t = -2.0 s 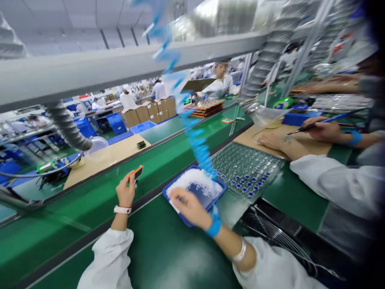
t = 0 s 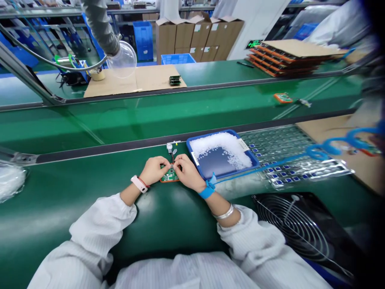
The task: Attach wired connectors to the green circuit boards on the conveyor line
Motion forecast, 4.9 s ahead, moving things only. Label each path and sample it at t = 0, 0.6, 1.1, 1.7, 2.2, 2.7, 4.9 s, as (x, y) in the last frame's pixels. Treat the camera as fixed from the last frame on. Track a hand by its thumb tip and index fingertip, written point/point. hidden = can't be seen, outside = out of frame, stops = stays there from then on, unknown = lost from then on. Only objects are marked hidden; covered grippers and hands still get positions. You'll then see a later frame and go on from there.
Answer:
green circuit board with orange rim and wired connector: (170, 174) (172, 172) (170, 171) (168, 175) (167, 173) (167, 173) (143, 123)
left hand: (170, 165)/(171, 169) (172, 169)/(172, 165) (172, 170)/(169, 164) (171, 168)/(167, 167) (171, 165)/(168, 166) (172, 169)/(168, 165) (148, 125)/(140, 115)
right hand: (175, 165)/(175, 169) (215, 150)/(214, 153) (213, 149)/(211, 153) (171, 167)/(172, 169) (173, 164)/(174, 168) (173, 165)/(174, 168) (179, 157)/(181, 153)

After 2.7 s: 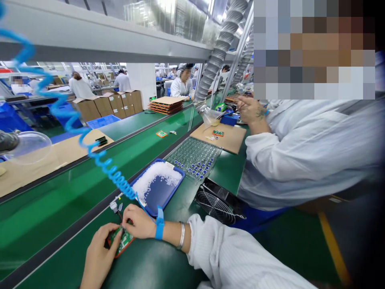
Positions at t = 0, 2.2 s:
green circuit board with orange rim and wired connector: (120, 240) (77, 198)
left hand: (122, 232)/(120, 228) (84, 197)/(71, 192)
right hand: (124, 226)/(126, 227) (120, 215)/(120, 210)

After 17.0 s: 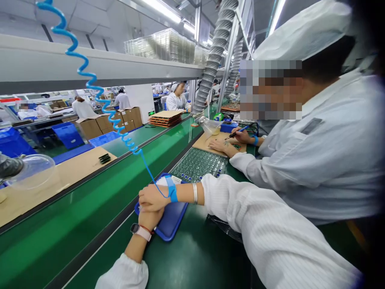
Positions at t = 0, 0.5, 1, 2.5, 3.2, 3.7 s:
right hand: (144, 206)/(147, 204) (182, 119)/(186, 123) unknown

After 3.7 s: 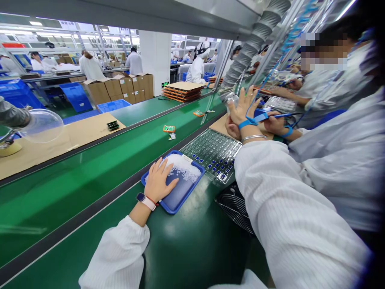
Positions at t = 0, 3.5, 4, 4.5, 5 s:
green circuit board with orange rim and wired connector: (169, 128) (169, 128) (141, 144) (118, 157) (136, 213)
left hand: (177, 179)/(173, 165) (174, 179)/(173, 167) (135, 157)/(129, 149) (125, 158)/(110, 151) (130, 228)/(151, 216)

